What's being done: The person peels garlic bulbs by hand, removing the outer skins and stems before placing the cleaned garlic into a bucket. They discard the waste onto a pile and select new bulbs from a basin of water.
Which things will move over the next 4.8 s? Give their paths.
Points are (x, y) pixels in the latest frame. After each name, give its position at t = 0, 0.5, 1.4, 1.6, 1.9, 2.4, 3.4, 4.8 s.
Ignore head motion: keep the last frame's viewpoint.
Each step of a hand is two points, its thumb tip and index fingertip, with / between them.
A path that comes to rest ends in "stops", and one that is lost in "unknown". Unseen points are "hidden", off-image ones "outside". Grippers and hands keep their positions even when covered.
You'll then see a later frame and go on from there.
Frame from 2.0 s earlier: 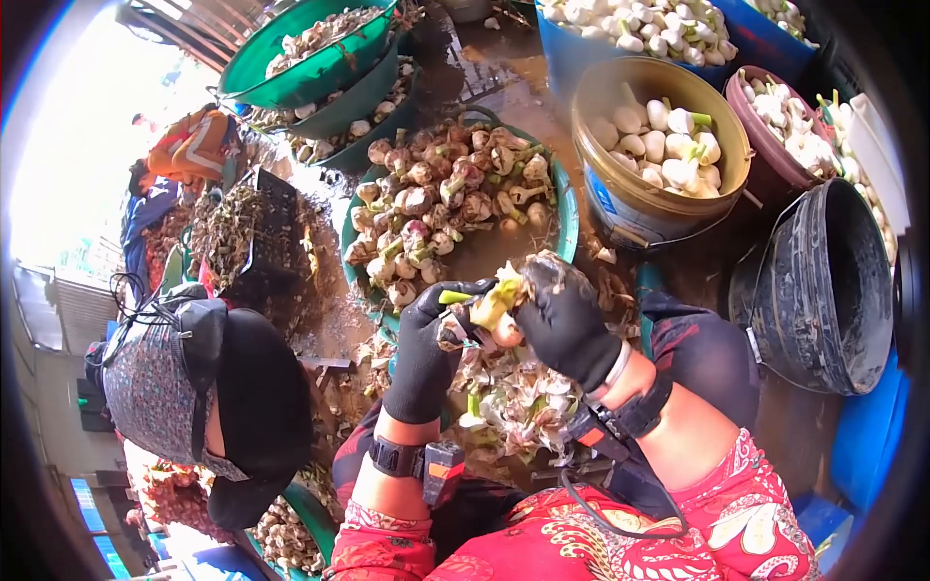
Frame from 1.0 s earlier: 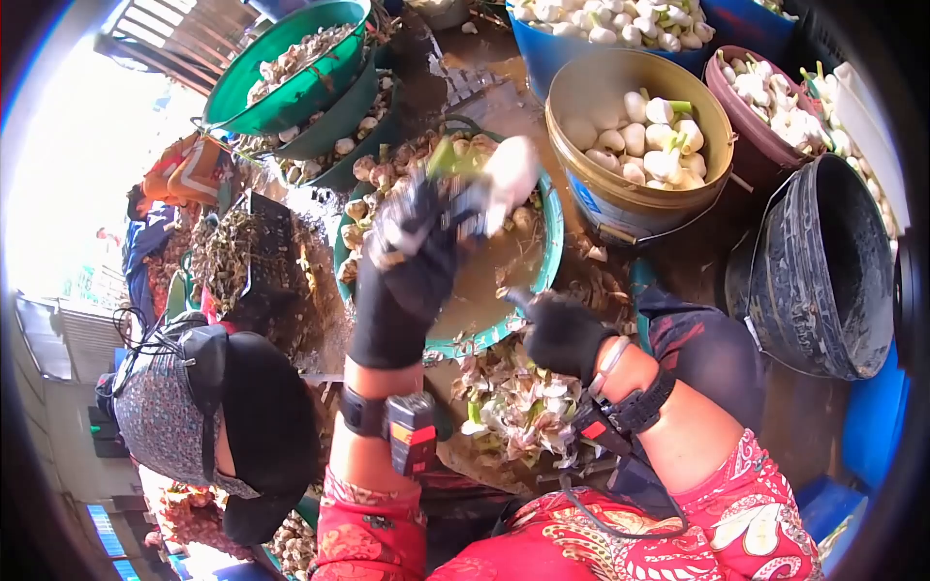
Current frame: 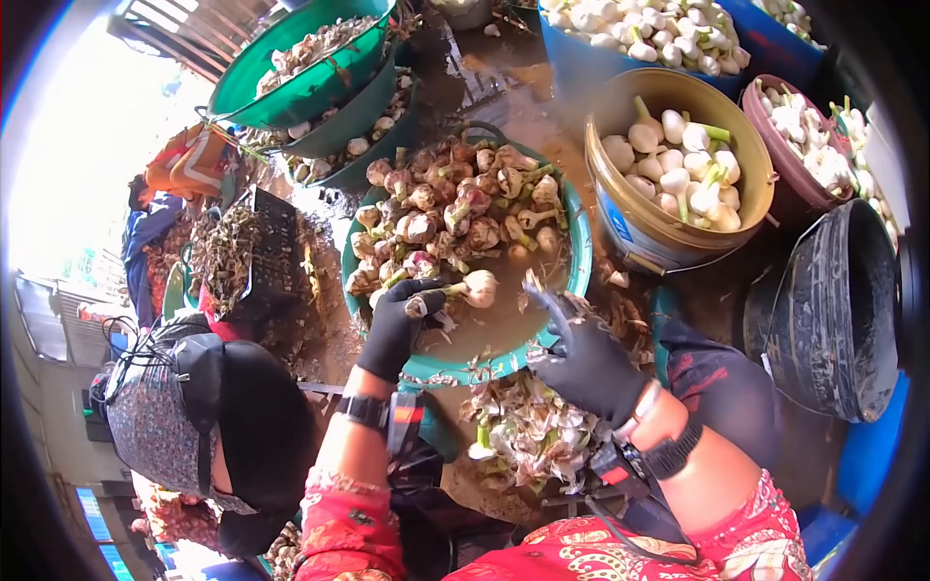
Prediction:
garlic bulb with stem: (477, 289) (517, 353) (524, 360) (526, 363) (530, 422) (521, 374) (523, 353) (533, 345)
left hand: (439, 297)/(443, 288) (479, 351)/(487, 324) (502, 365)/(509, 357) (501, 368)/(505, 358) (517, 389)/(515, 360) (493, 386)/(489, 336) (480, 359)/(481, 326) (512, 373)/(502, 350)
right hand: (534, 353)/(530, 298) (514, 384)/(525, 314) (530, 352)/(524, 320) (534, 345)/(521, 329) (523, 390)/(506, 426) (538, 356)/(511, 358) (540, 408)/(539, 344) (560, 338)/(563, 349)

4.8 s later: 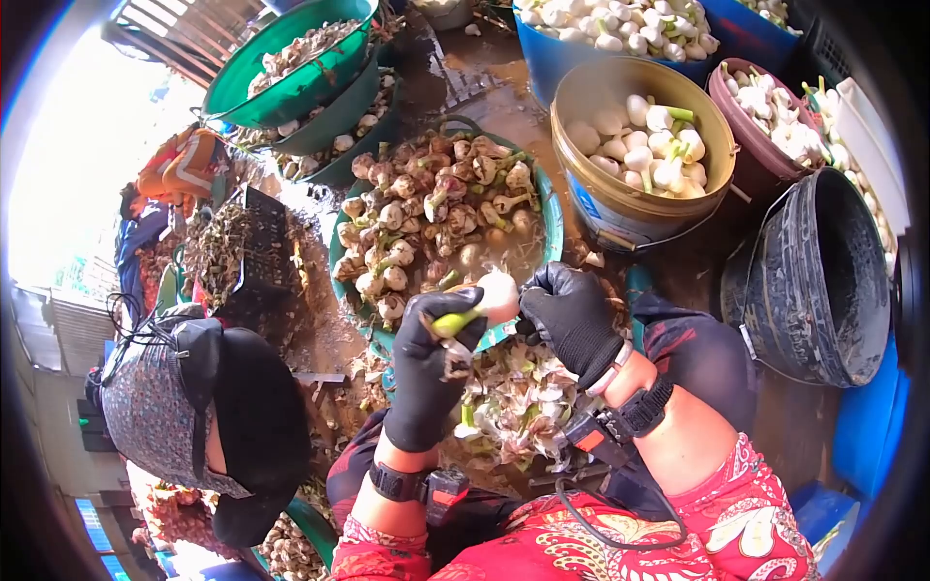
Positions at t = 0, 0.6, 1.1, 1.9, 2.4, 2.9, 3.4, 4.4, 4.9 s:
garlic bulb with stem: hidden hidden hidden hidden hidden (473, 313) (489, 315) (496, 328) (494, 300)
left hand: (474, 321)/(464, 300) (440, 301)/(446, 279) (495, 321)/(483, 301) (463, 306)/(469, 295) (451, 331)/(442, 333) (416, 326)/(417, 292) (457, 320)/(463, 306) (462, 338)/(468, 324) (464, 325)/(471, 309)
right hand: (521, 293)/(524, 304) (513, 298)/(515, 292) (537, 283)/(541, 291) (574, 282)/(565, 269) (543, 281)/(543, 264) (475, 344)/(459, 282) (474, 335)/(470, 290) (495, 290)/(511, 323) (486, 306)/(485, 288)

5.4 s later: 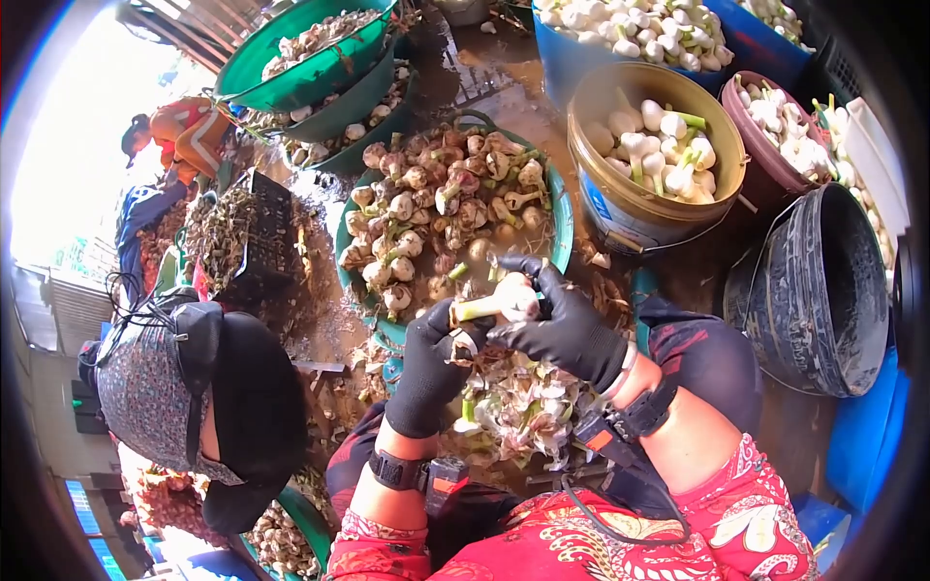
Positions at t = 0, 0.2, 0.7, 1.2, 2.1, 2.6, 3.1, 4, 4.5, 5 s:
garlic bulb with stem: (513, 298) (525, 311) (526, 348) (469, 301) (471, 298) (509, 333) (471, 302) (472, 289) hidden hidden
left hand: (488, 328)/(488, 310) (492, 336)/(492, 326) (480, 340)/(481, 324) (437, 321)/(441, 299) (442, 306)/(452, 287) (499, 323)/(504, 301) (430, 300)/(447, 287) (433, 281)/(455, 284) (470, 297)/(463, 278) (475, 275)/(476, 270)
right hand: (496, 322)/(498, 273) (510, 320)/(516, 310) (554, 362)/(512, 351) (531, 355)/(501, 344) (527, 367)/(527, 354) (533, 342)/(529, 323) (533, 353)/(527, 342) (617, 270)/(612, 275) (570, 325)/(574, 317) (547, 298)/(551, 279)

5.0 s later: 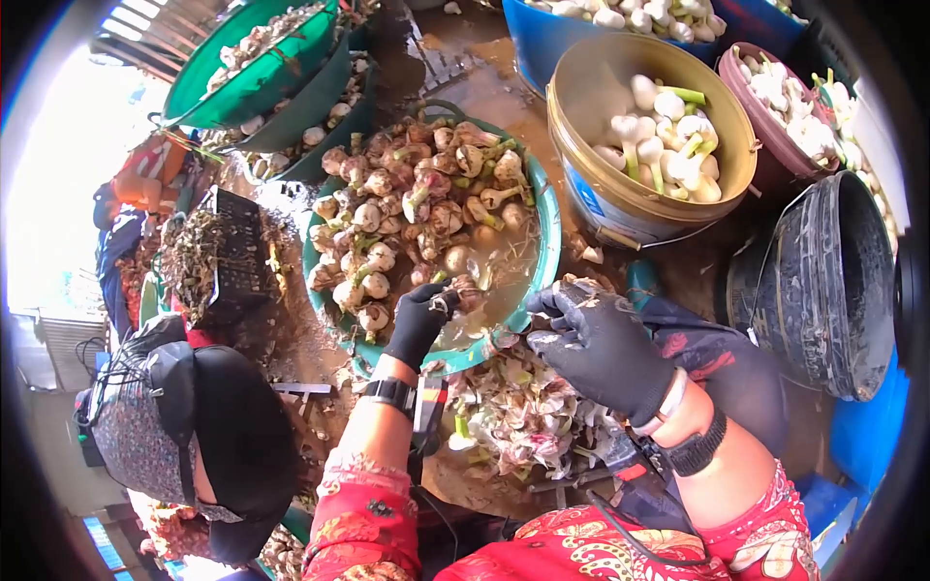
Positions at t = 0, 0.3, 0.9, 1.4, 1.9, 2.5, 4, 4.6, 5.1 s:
garlic bulb with stem: (464, 295) (500, 349) (511, 476) (463, 495) (430, 541) (463, 424) (514, 329) (517, 301) (511, 337)
left hand: (453, 294)/(454, 286) (461, 361)/(472, 351) (473, 505)/(478, 460) (419, 520)/(431, 490) (391, 547)/(402, 510) (420, 437)/(430, 406) (496, 354)/(497, 309) (462, 338)/(461, 288) (538, 386)/(511, 287)
right hand: (536, 342)/(540, 315) (490, 390)/(489, 301) (500, 504)/(499, 432) (460, 527)/(451, 442) (433, 577)/(400, 523) (468, 429)/(428, 364) (526, 353)/(512, 291) (561, 300)/(551, 287) (532, 356)/(538, 334)

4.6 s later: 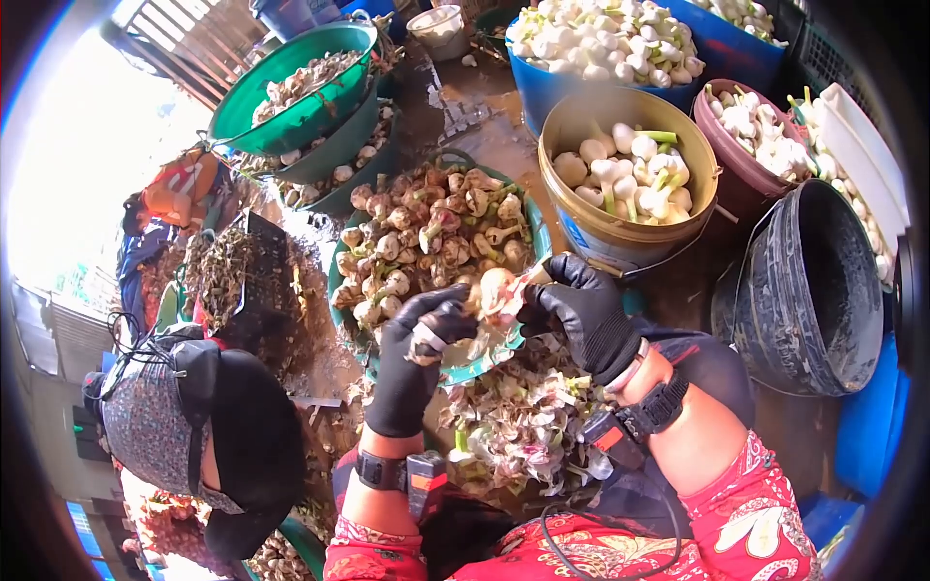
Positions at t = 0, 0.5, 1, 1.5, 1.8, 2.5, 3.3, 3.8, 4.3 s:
garlic bulb with stem: (497, 292) (491, 315) (497, 312) (514, 306) (523, 303) (455, 293) (495, 289) (508, 299) (500, 289)
left hand: (456, 316)/(458, 284) (509, 348)/(493, 282) (505, 342)/(505, 290) (500, 320)/(514, 283) (525, 353)/(519, 308) (424, 318)/(439, 290) (473, 327)/(492, 301) (483, 338)/(500, 319) (496, 326)/(513, 301)
right hand: (529, 290)/(522, 283) (506, 329)/(511, 314) (522, 298)/(519, 302) (542, 299)/(539, 298) (542, 291)/(536, 291) (539, 324)/(526, 316) (530, 309)/(528, 271) (544, 277)/(547, 268) (528, 312)/(528, 277)

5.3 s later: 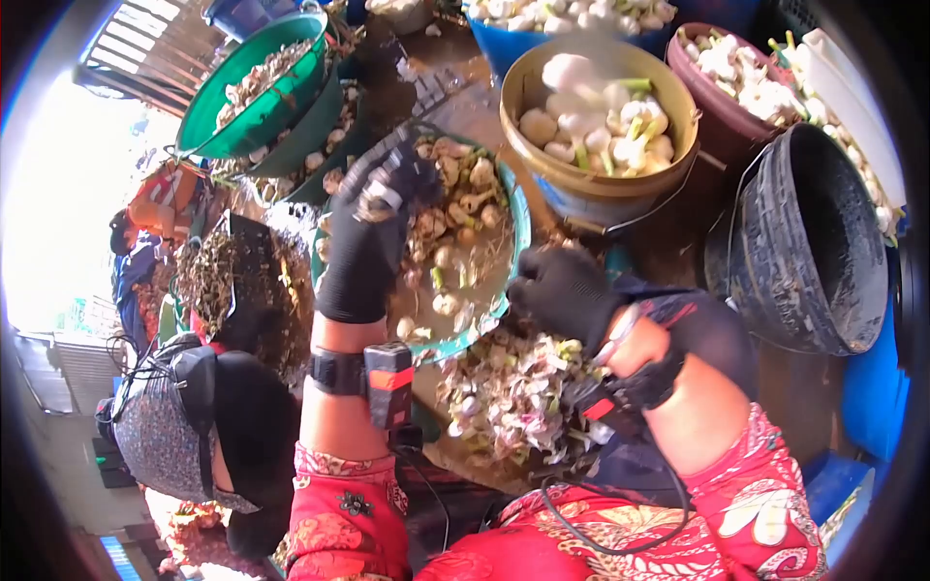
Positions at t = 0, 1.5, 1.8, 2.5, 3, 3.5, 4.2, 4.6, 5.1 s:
garlic bulb with stem: hidden (451, 295) (436, 303) (445, 312) (459, 362) (456, 347) (427, 307) (460, 305) (564, 80)
left hand: (397, 167)/(416, 150) (423, 342)/(422, 310) (399, 301)/(413, 297) (410, 302)/(425, 302) (443, 339)/(438, 306) (417, 332)/(423, 316) (382, 319)/(391, 298) (394, 318)/(409, 286) (424, 337)/(433, 317)
right hand: (515, 286)/(527, 289) (452, 291)/(444, 269) (427, 330)/(428, 288) (444, 312)/(436, 283) (453, 326)/(442, 360) (445, 306)/(439, 307) (457, 331)/(448, 295) (456, 313)/(440, 282) (507, 227)/(498, 212)

